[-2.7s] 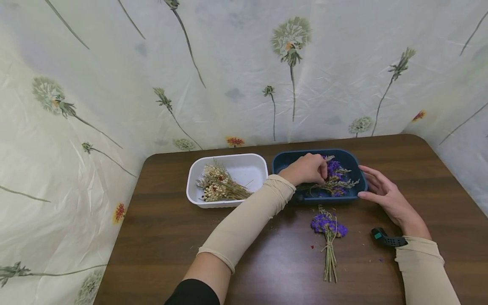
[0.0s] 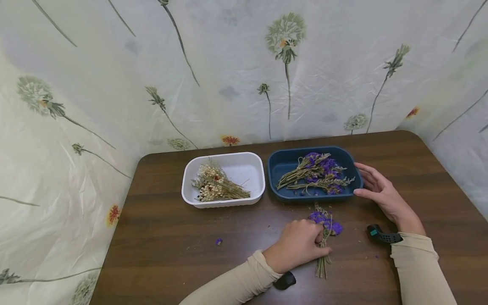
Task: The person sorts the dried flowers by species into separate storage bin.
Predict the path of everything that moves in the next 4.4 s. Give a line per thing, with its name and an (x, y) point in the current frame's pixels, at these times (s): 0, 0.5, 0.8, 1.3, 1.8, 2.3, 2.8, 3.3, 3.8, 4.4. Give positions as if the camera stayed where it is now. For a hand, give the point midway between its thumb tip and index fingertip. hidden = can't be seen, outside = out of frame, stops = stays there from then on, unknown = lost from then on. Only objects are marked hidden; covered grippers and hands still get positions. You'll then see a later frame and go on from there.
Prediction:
purple dried flower bunch: (325, 233) (317, 234) (314, 236) (315, 236) (317, 237) (317, 238) (318, 239) (317, 239) (318, 237) (321, 226)
left hand: (330, 243) (317, 241) (311, 236) (317, 235) (318, 236) (317, 236) (318, 235) (318, 237) (318, 234) (319, 223)

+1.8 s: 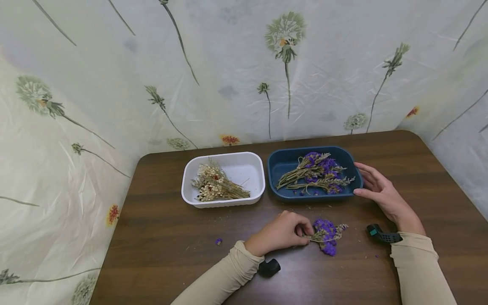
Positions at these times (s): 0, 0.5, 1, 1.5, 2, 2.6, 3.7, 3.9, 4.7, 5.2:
purple dried flower bunch: (317, 237) (317, 238) (318, 238) (318, 239) (318, 237) (322, 225) (319, 184) (319, 184) (323, 181) (324, 184)
left hand: (318, 236) (317, 235) (318, 235) (318, 237) (318, 234) (319, 223) (317, 186) (318, 184) (323, 181) (324, 183)

